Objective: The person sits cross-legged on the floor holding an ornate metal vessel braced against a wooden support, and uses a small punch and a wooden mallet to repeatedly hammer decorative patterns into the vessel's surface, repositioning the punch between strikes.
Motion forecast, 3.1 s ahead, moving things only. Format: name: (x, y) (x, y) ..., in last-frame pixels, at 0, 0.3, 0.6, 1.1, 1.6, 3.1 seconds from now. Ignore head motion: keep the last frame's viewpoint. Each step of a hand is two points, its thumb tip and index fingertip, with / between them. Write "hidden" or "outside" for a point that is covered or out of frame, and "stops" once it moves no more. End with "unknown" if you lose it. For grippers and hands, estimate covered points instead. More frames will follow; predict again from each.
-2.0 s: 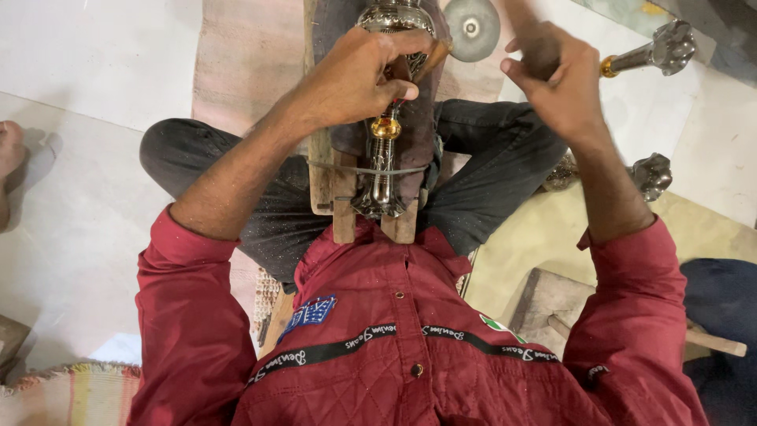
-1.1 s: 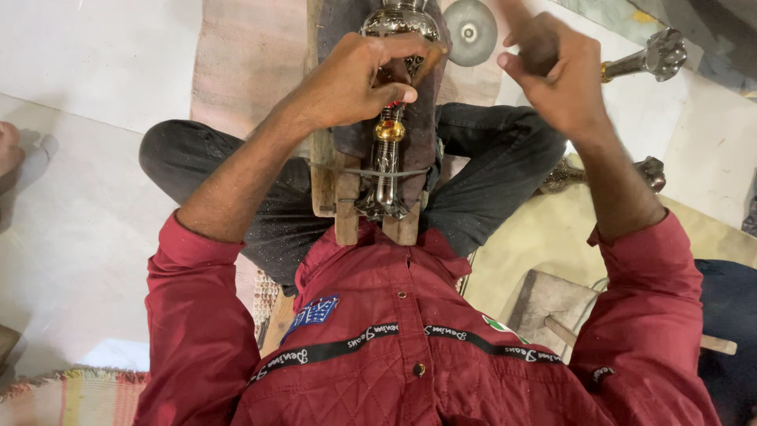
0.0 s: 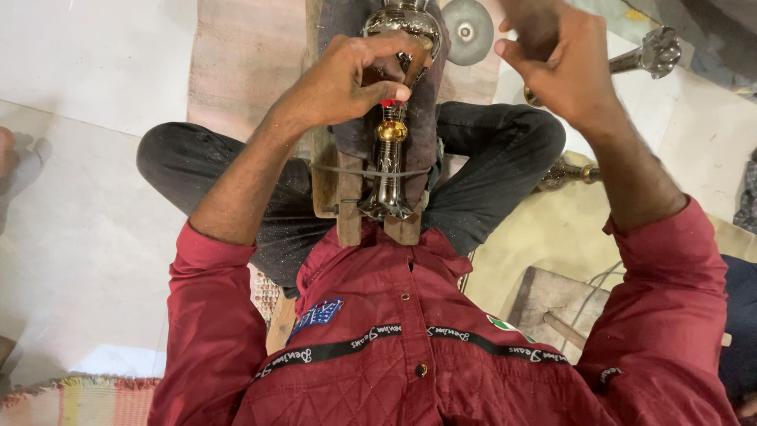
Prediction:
small metal punch: (416, 64) (411, 65) (409, 64) (401, 63) (394, 61) (386, 52)
wooden mallet stick: (530, 21) (530, 20) (463, 19) (519, 11) (525, 10) (534, 3)
left hand: (405, 95)/(421, 47) (404, 96)/(416, 54) (406, 93)/(414, 53) (399, 90)/(406, 53) (394, 92)/(394, 82) (387, 82)/(396, 40)
right hand: (505, 51)/(518, 28) (498, 48)/(507, 28) (512, 49)/(512, 13) (514, 38)/(523, 3) (504, 39)/(521, 21) (516, 27)/(543, 14)

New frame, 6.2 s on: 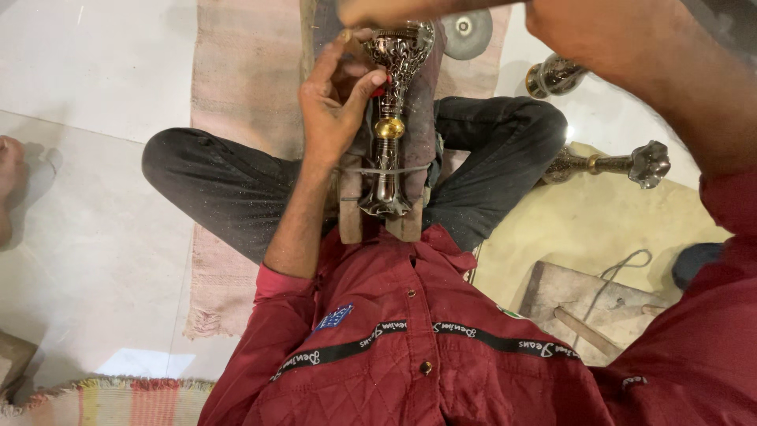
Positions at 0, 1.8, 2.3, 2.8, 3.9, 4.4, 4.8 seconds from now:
small metal punch: (364, 57) (355, 58) (352, 58) (349, 48) (418, 56) (421, 58) (426, 58)
wooden mallet stick: (420, 7) hidden hidden (463, 16) (523, 29) (477, 34) (532, 30)
left hand: (379, 74)/(359, 30) (375, 75)/(350, 41) (373, 77)/(348, 46) (368, 65)/(348, 22) (408, 86)/(422, 30) (413, 87)/(433, 33) (415, 88)/(438, 33)

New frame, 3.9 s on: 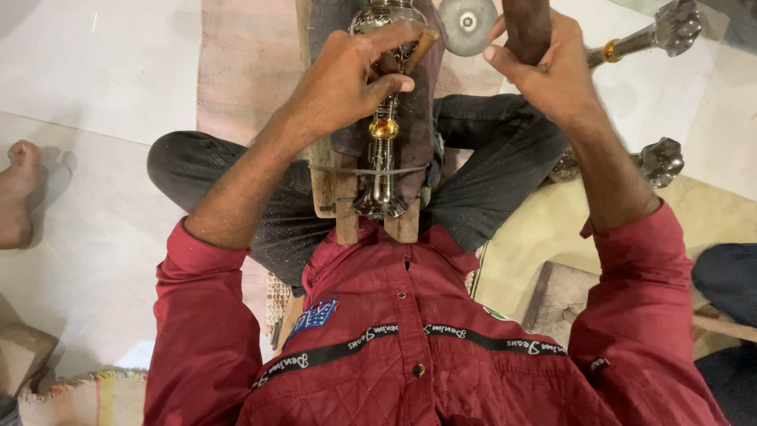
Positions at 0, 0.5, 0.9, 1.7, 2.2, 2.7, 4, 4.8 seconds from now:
small metal punch: (418, 53) (420, 55) (425, 55) (435, 53) (408, 50) (410, 50) (403, 51) (399, 56)
wooden mallet stick: (528, 24) (480, 29) (537, 24) (557, 26) (496, 24) (521, 5) (510, 0) (447, 13)
left hand: (409, 84)/(421, 27) (413, 85)/(433, 29) (414, 86)/(437, 30) (421, 84)/(444, 29) (404, 79)/(412, 24) (406, 79)/(411, 25) (397, 82)/(409, 34) (398, 78)/(413, 38)
right hand: (495, 55)/(501, 40) (495, 60)/(506, 44) (504, 59)/(514, 45) (514, 61)/(521, 46) (516, 67)/(528, 41) (501, 40)/outside (499, 25)/outside (500, 25)/outside

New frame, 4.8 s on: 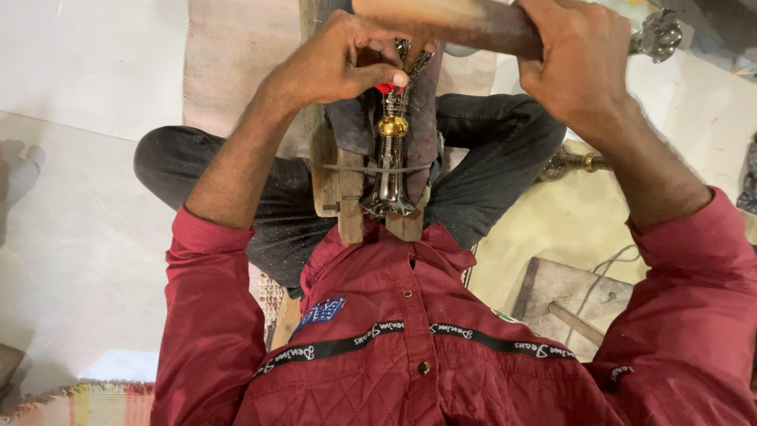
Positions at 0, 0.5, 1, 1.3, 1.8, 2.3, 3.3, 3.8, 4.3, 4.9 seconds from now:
small metal punch: (410, 59) (380, 31) (368, 144) (355, 145) (356, 115) (410, 64) (437, 114) (442, 103) (450, 90) (458, 95)
wooden mallet stick: (461, 22) (463, 44) (370, 226) (349, 227) (437, 164) (469, 57) (488, 113) (494, 89) (487, 80) (591, 67)
ornate metal vase with gold band: (394, 112) (394, 112) (407, 99) (402, 104) (408, 152) stops
left hand: (408, 81)/(427, 43) (387, 52)/(384, 5) (379, 148)/(360, 120) (371, 153)/(346, 120) (374, 121)/(355, 83) (405, 90)/(421, 40) (414, 127)/(450, 95) (418, 119)/(452, 86) (428, 109)/(466, 75) (433, 110)/(477, 75)
right hand: (511, 39)/(515, 6) (503, 92)/(515, 68) (406, 239)/(410, 177) (401, 240)/(406, 202) (426, 201)/(424, 182) (483, 119)/(506, 66) (472, 134)/(488, 134) (490, 127)/(508, 121) (503, 125)/(523, 113) (547, 110)/(559, 97)

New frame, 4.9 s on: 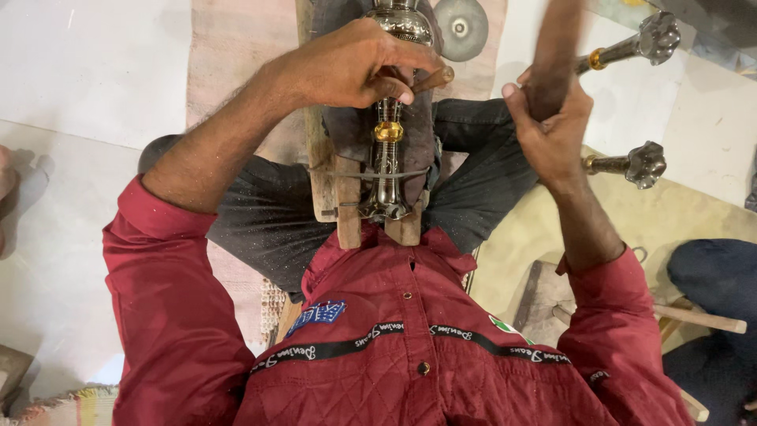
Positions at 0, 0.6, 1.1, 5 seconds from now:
small metal punch: (427, 83) (432, 54) outside outside
wooden mallet stick: (555, 53) (504, 33) (507, 9) hidden
left hand: (405, 98)/(444, 62) (419, 76)/(446, 34) (408, 19)/outside outside
right hand: (517, 97)/(526, 83) (549, 76)/(568, 62) (537, 56)/(578, 38) unknown

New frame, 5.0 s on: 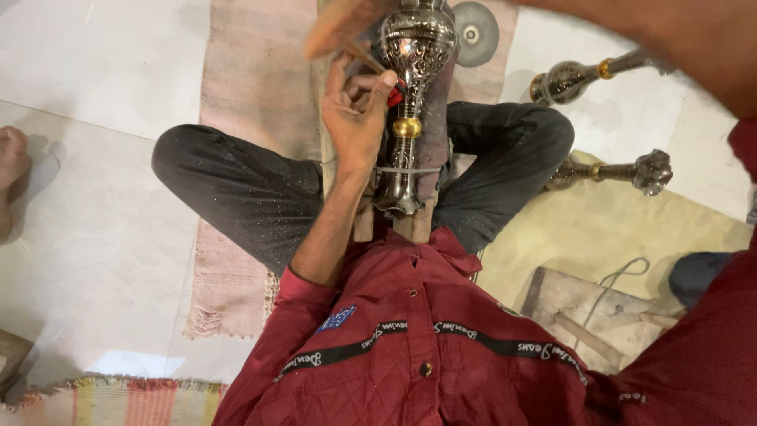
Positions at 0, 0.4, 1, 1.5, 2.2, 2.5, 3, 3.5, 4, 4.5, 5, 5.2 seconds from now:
small metal punch: (370, 63) (388, 45) (456, 43) (454, 41) (452, 43) (451, 42) (453, 42) (445, 44) (421, 46) stops
wooden mallet stick: hidden (508, 6) (500, 30) (580, 11) (536, 11) (523, 6) (573, 11) (533, 19) (566, 10) (577, 11) (500, 13) (505, 1)
left hand: (389, 76)/(361, 41) (408, 65)/(382, 14) (450, 75)/(461, 13) (447, 72)/(456, 14) (441, 73)/(457, 16) (442, 74)/(459, 15) (442, 76)/(462, 20) (439, 73)/(460, 19) (421, 76)/(432, 27) (421, 76)/(429, 23) (418, 77)/(431, 32) (419, 76)/(428, 45)

